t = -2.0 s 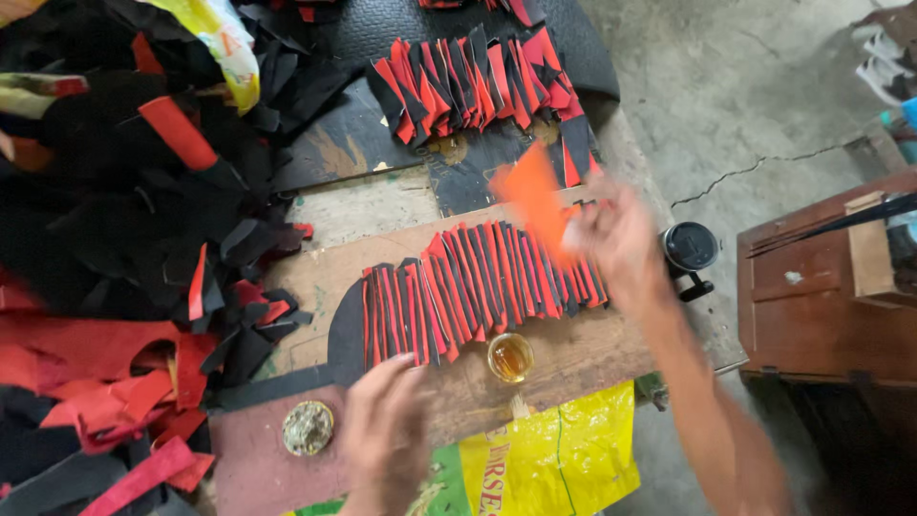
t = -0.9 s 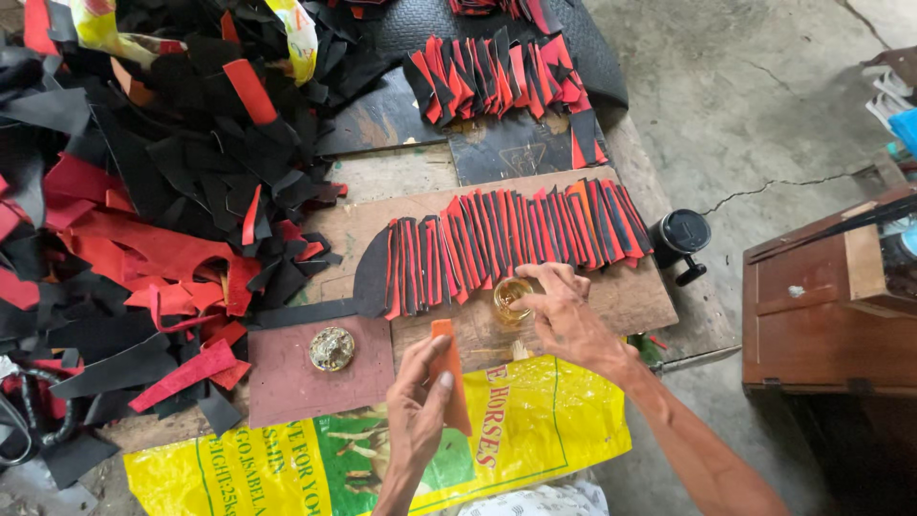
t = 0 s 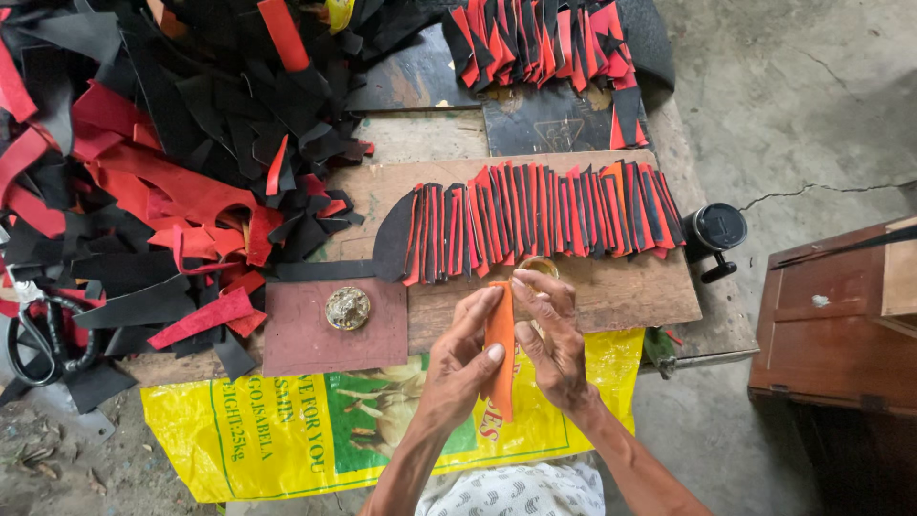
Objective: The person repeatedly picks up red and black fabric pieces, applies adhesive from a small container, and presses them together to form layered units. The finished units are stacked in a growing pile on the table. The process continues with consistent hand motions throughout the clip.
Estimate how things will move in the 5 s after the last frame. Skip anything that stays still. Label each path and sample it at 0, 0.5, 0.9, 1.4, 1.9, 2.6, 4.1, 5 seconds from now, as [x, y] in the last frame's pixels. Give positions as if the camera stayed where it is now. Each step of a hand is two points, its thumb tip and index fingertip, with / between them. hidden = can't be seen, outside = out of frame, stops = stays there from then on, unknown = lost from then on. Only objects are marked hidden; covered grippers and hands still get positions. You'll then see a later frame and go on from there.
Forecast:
orange fabric piece: [500, 348] [498, 343] [489, 332] [488, 322] [466, 318] [472, 319] [476, 301] [473, 298]
left hand: [502, 349]/[498, 291] [499, 346]/[495, 288] [493, 334]/[480, 275] [489, 325]/[471, 270] [465, 326]/[460, 292] [472, 330]/[464, 290] [494, 343]/[460, 268] [491, 338]/[451, 263]
right hand: [519, 331]/[515, 288] [517, 329]/[514, 283] [514, 351]/[505, 318] [515, 356]/[506, 324] [567, 300]/[534, 280] [568, 301]/[546, 288] [534, 355]/[507, 340] [540, 361]/[509, 353]

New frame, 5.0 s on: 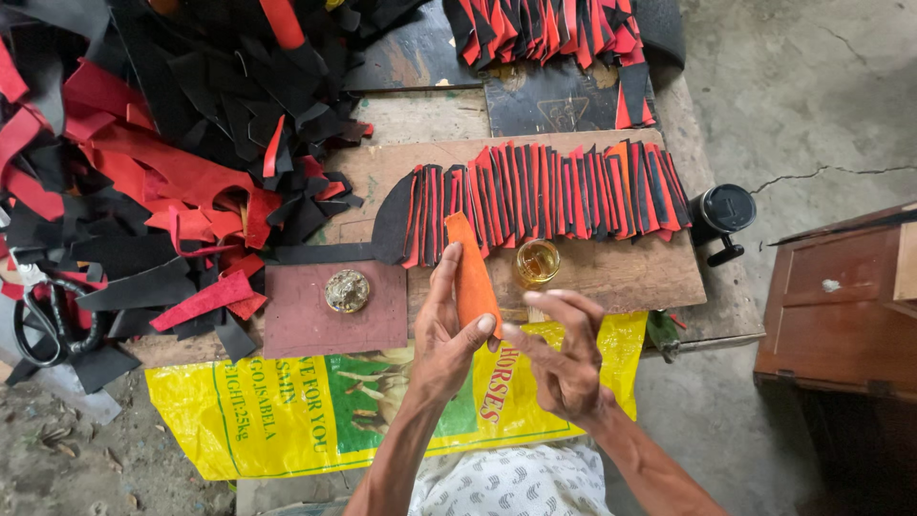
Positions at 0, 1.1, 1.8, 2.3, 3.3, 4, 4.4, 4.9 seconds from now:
orange fabric piece: [474, 280] [508, 310] [380, 220] [400, 211] [401, 223] stops
black fabric piece: [635, 90] [635, 90] [635, 90] [635, 90] [654, 95] [605, 69] [537, 105] [536, 101]
red tapered fabric piece: [623, 110] [623, 110] [623, 110] [623, 110] [644, 115] [601, 95] [538, 121] [540, 115]
left hand: [493, 320]/[453, 246] [519, 359]/[499, 274] [375, 246]/[377, 198] [399, 235]/[403, 192] [405, 264]/[403, 235] [403, 267]/[401, 237] [408, 278]/[406, 245] [419, 283]/[415, 252]
right hand: [543, 343]/[511, 335] [530, 305]/[527, 256] [573, 325]/[555, 302] [570, 309]/[556, 285] [649, 106]/[700, 69] [609, 104]/[642, 59] [538, 128]/[570, 79] [542, 125]/[561, 77]

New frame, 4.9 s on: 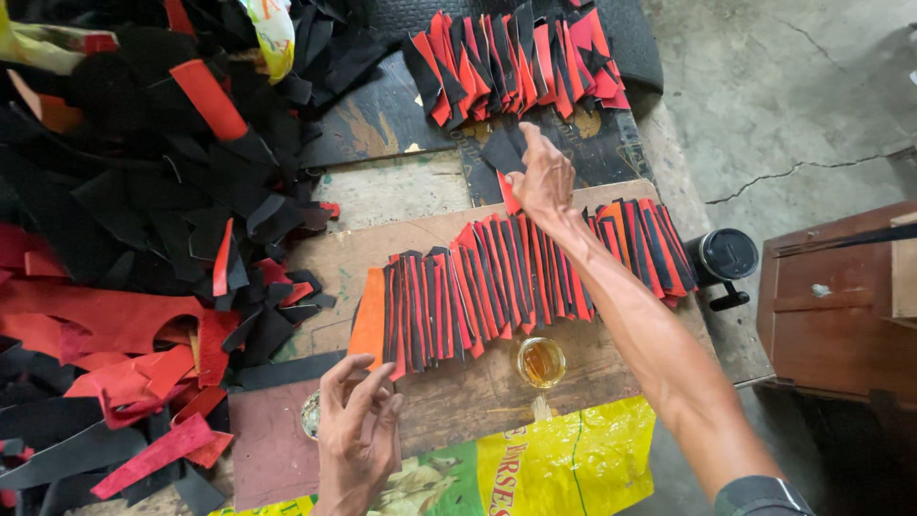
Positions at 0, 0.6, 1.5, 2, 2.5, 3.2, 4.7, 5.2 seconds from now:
black fabric piece: [503, 152] [499, 387] [467, 427] [471, 424] [476, 428] [507, 453] [482, 427] [457, 413]
left hand: [395, 399]/[387, 367] [500, 408]/[488, 389] [475, 437]/[463, 397] [476, 436]/[465, 393] [485, 448]/[468, 390] [513, 483]/[495, 397] [497, 464]/[457, 377] [483, 451]/[430, 363]
right hand: [512, 175]/[528, 126] [525, 404]/[541, 339] [577, 385]/[544, 375] [571, 381]/[539, 365] [571, 387]/[545, 371] [533, 424]/[526, 384] [527, 492]/[510, 450] [527, 502]/[516, 470]

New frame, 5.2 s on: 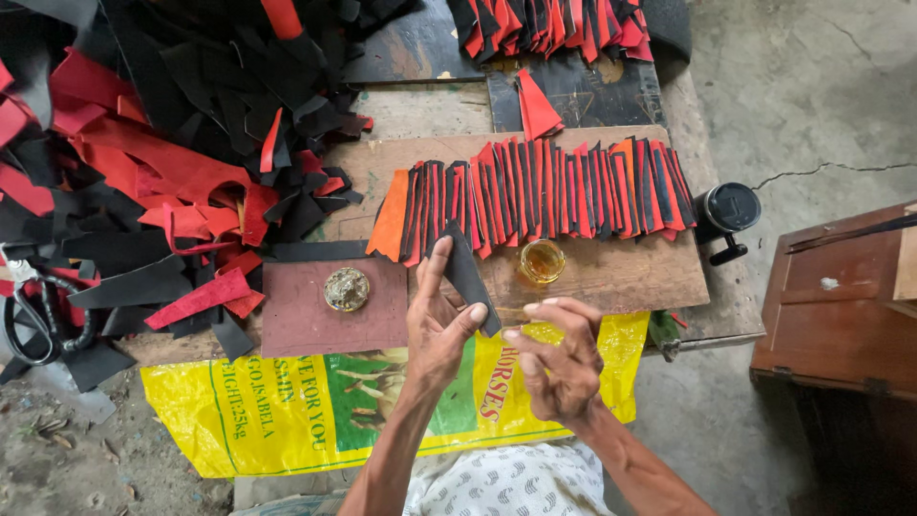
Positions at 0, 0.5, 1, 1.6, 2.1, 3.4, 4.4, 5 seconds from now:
black fabric piece: [467, 278] [495, 304] [502, 303] [468, 240] [676, 95] hidden hidden hidden
red tapered fabric piece: [537, 109] [537, 109] [537, 109] [537, 109] [537, 109] [552, 107] [709, 106] [621, 181]
left hand: [486, 309]/[448, 240] [495, 343]/[484, 264] [512, 342]/[496, 262] [489, 269]/[443, 206] [536, 256]/[514, 177] [506, 228]/[501, 179] [553, 148]/[546, 117] [560, 216]/[558, 194]
right hand: [520, 351]/[513, 323] [519, 310]/[509, 262] [535, 326]/[522, 275] [560, 312]/[547, 279] [684, 97]/[733, 67] [555, 128]/[580, 51] [723, 115]/[784, 83] [648, 203]/[693, 156]

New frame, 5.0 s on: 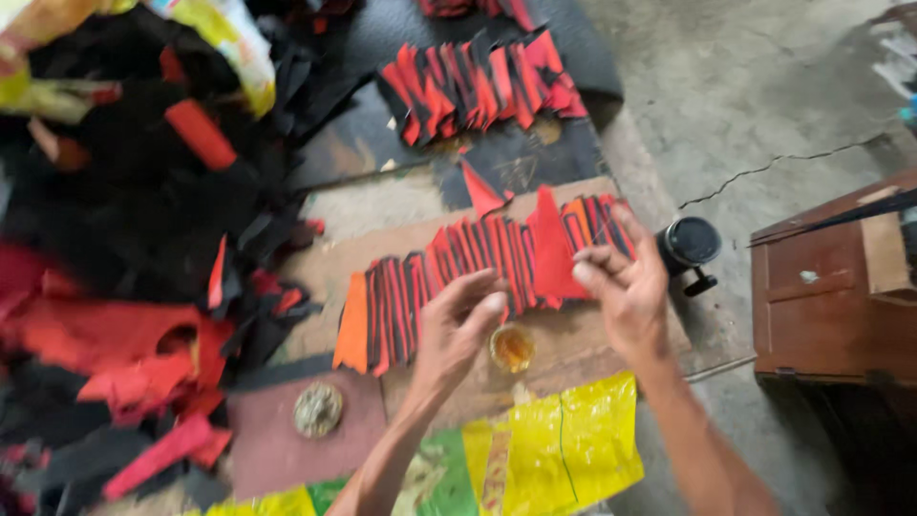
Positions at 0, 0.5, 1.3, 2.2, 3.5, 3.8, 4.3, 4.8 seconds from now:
red tapered fabric piece: [555, 251] [403, 394] [436, 407] [456, 413] [439, 393] [444, 394] [432, 381] [422, 375]
left hand: [497, 304]/[493, 279] [394, 398]/[356, 355] [428, 401]/[420, 380] [470, 458]/[447, 372] [460, 449]/[424, 351] [465, 450]/[428, 352] [459, 440]/[408, 339] [451, 434]/[403, 335]
right hand: [582, 273]/[617, 218] [534, 369]/[499, 348] [537, 368]/[503, 354] [486, 406]/[477, 364] [494, 422]/[469, 416] [497, 419]/[472, 415] [490, 447]/[476, 400] [487, 447]/[467, 399]

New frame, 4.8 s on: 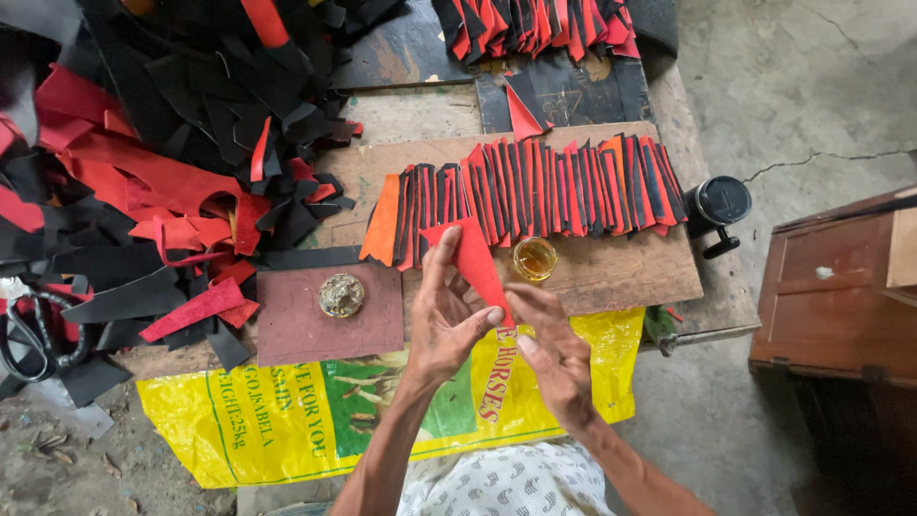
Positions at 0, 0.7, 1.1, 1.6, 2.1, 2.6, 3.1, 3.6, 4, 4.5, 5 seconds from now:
red tapered fabric piece: [474, 262] [477, 264] [471, 260] [468, 262] [460, 262] [467, 259] [456, 256] [447, 253] [475, 290] [497, 295] [560, 196]
left hand: [498, 314]/[457, 228] [500, 315]/[458, 231] [493, 309]/[450, 227] [493, 312]/[450, 229] [492, 307]/[440, 228] [495, 307]/[447, 224] [492, 302]/[436, 225] [485, 297]/[422, 226] [467, 321]/[470, 255] [487, 327]/[501, 261] [554, 239]/[560, 163]
right hand: [524, 342]/[511, 295] [509, 331]/[509, 285] [515, 339]/[510, 305] [503, 329]/[504, 289] [538, 335]/[527, 316] [518, 334]/[504, 291] [518, 338]/[501, 300] [514, 346]/[501, 304] [538, 310]/[521, 269] [542, 280]/[542, 230] [600, 220]/[626, 159]

